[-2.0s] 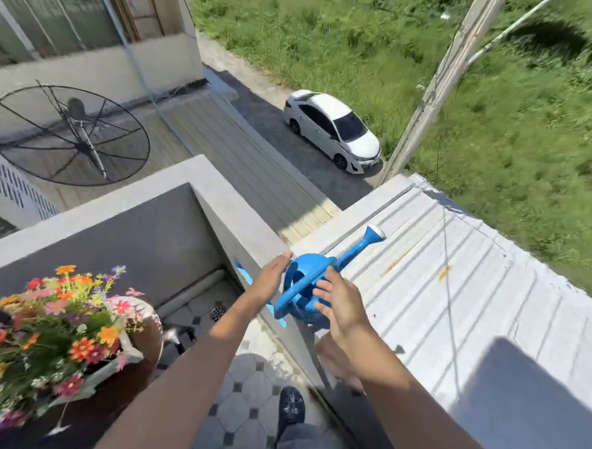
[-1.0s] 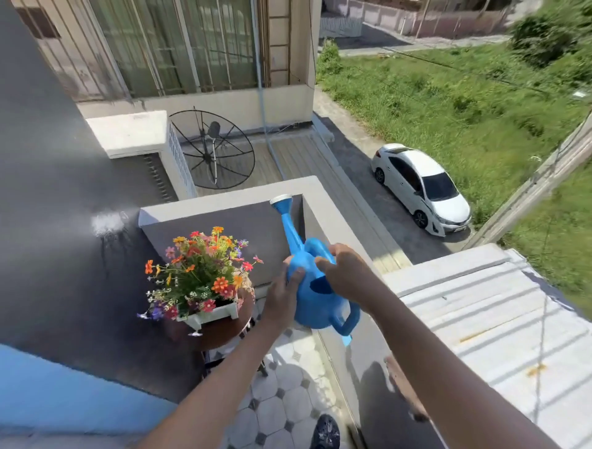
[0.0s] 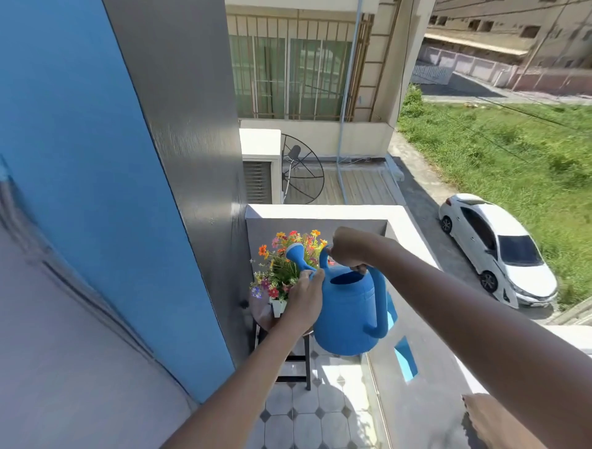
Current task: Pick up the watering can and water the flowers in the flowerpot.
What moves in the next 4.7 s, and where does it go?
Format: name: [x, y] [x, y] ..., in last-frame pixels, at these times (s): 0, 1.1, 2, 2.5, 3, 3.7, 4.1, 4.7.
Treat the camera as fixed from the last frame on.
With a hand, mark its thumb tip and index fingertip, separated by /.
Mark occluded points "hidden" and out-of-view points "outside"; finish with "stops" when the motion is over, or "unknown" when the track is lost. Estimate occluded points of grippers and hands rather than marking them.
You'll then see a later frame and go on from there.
blue watering can: [348, 312] [368, 299] [332, 334] [355, 347] [390, 347] [390, 329] [367, 337] [337, 334]
left hand: [321, 267]/[325, 276] [347, 251]/[348, 271] [303, 286]/[307, 303] [327, 296]/[332, 316] [362, 296]/[364, 311] [370, 277]/[370, 296] [341, 288]/[345, 309] [309, 288]/[313, 302]
right hand: [345, 253]/[340, 261] [364, 240]/[368, 254] [316, 266]/[325, 275] [338, 277]/[343, 286] [384, 277]/[394, 294] [379, 257]/[390, 272] [349, 268]/[361, 281] [325, 271]/[331, 280]

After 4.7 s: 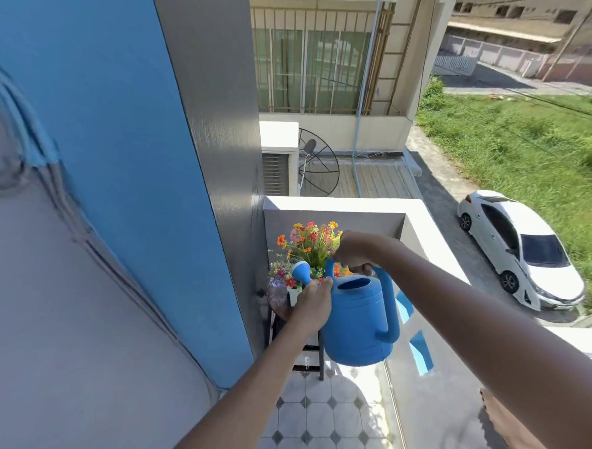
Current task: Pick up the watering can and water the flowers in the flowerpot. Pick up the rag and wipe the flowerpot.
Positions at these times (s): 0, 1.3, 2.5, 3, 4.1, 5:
blue watering can: [356, 320] [368, 296] [490, 301] [489, 308] stops
brown rag: [504, 424] [504, 424] [504, 424] [504, 424] [533, 428] [372, 297]
left hand: [329, 275]/[332, 290] [349, 250]/[350, 262] [489, 277]/[494, 281] [495, 283]/[493, 285] [521, 411]/[511, 398] [361, 283]/[376, 272]
right hand: [345, 258]/[350, 268] [367, 232]/[374, 244] [513, 272]/[503, 274] [510, 288]/[501, 288] outside/[556, 444] [389, 298]/[384, 285]

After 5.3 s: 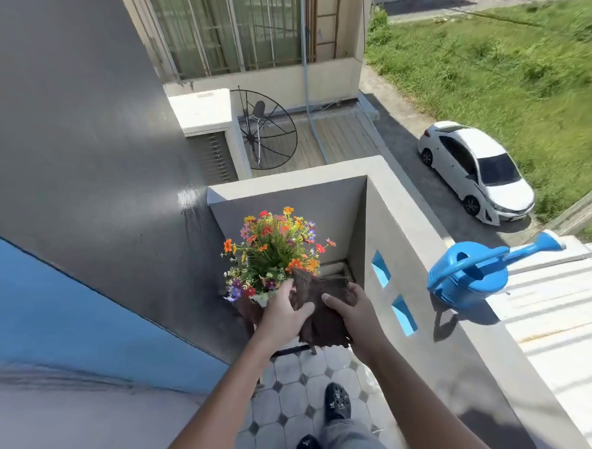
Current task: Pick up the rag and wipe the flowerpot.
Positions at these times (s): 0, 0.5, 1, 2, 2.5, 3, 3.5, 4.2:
brown rag: [322, 310] [351, 298] [352, 274] [321, 195] [294, 206] [321, 189] [301, 206] [317, 209]
white flowerpot with colorful flowers: [273, 257] [274, 264] [269, 269] [262, 215] [243, 189] [248, 173] [240, 168] [253, 173]
left hand: [314, 302]/[313, 291] [314, 293]/[318, 298] [288, 290]/[294, 284] [265, 239]/[273, 244] [257, 212]/[257, 215] [264, 213]/[266, 206] [263, 199]/[261, 199] [274, 203]/[278, 200]
right hand: [323, 296]/[331, 287] [350, 291]/[350, 287] [353, 262]/[351, 258] [318, 197]/[320, 195] [300, 215]/[293, 203] [327, 178]/[322, 180] [304, 193]/[300, 195] [318, 192]/[320, 198]

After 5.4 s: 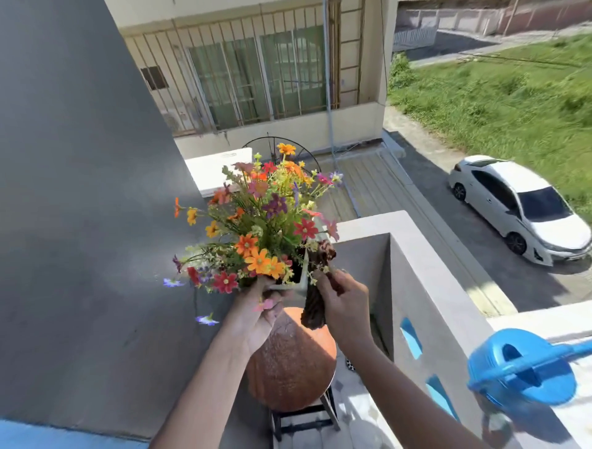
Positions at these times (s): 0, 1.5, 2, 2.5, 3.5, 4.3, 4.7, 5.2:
brown rag: [316, 285] [349, 267] [347, 273] [345, 277] [326, 282] [334, 266] [309, 289] [309, 287]
white flowerpot with colorful flowers: [264, 236] [286, 250] [289, 255] [312, 229] [277, 239] [280, 241] [262, 236] [260, 234]
left hand: [275, 283]/[272, 288] [239, 281]/[231, 282] [226, 278]/[232, 279] [247, 277]/[258, 292] [279, 283]/[288, 288] [287, 286]/[293, 290] [274, 272]/[287, 278] [272, 271]/[281, 272]
right hand: [316, 271]/[321, 289] [343, 234]/[339, 232] unknown

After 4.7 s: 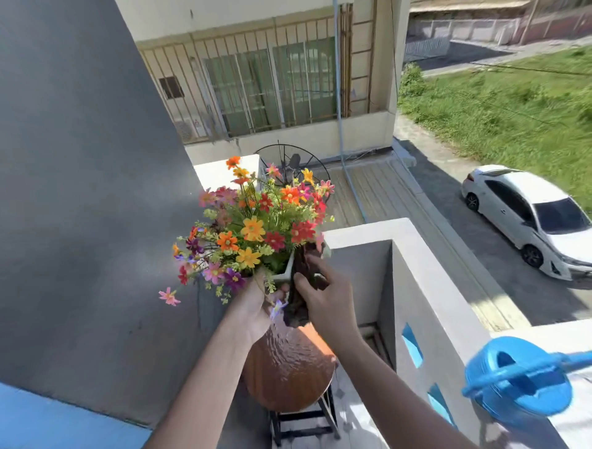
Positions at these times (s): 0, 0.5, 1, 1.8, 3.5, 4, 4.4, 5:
brown rag: [301, 287] [301, 285] [320, 284] [335, 254] [349, 283] [342, 282] [326, 295] [335, 244]
white flowerpot with colorful flowers: [259, 236] [258, 235] [259, 233] [264, 238] [282, 243] [305, 218] [292, 225] [266, 230]
left hand: [269, 271]/[282, 277] [268, 269]/[276, 271] [264, 270]/[268, 275] [274, 276]/[285, 280] unknown
right hand: [299, 275]/[295, 262] [304, 257]/[307, 266] [312, 265]/[311, 267] [333, 235]/[326, 241] [332, 244]/[328, 248] [347, 241]/[347, 234] [326, 250]/[335, 245] [330, 224]/[332, 216]

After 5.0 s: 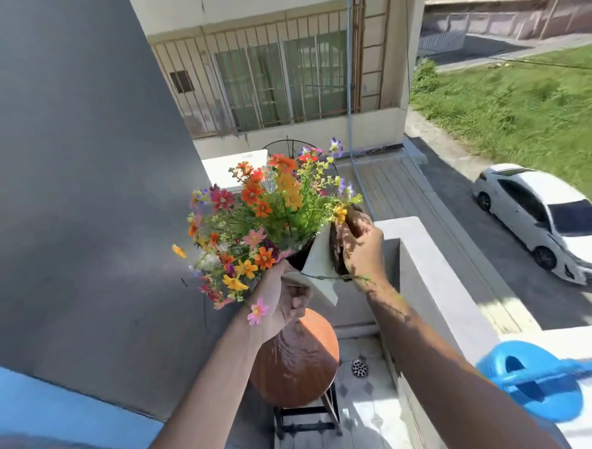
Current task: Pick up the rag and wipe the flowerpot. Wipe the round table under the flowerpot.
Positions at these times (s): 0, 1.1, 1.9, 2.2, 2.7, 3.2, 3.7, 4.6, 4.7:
brown rag: [342, 243] [336, 257] [341, 249] [353, 261] [354, 268] [318, 292] [282, 330] [302, 326] [290, 333]
white flowerpot with colorful flowers: [273, 227] [271, 224] [271, 224] [275, 224] [282, 233] [272, 247] [248, 248] [239, 260] [240, 261]
left hand: [292, 265]/[302, 282] [298, 269]/[306, 275] [276, 271]/[282, 280] [260, 276]/[267, 283] [272, 284]/[279, 288] [284, 290]/[291, 291] [258, 284]/[268, 290] [250, 293]/[257, 294] [250, 294]/[259, 294]
right hand: [338, 222]/[340, 213] [340, 232]/[334, 226] [338, 220]/[333, 226] [338, 226]/[329, 222] [348, 230]/[342, 225] [317, 276]/[318, 268] [280, 322]/[278, 314] [308, 341]/[300, 331] [293, 351]/[285, 335]

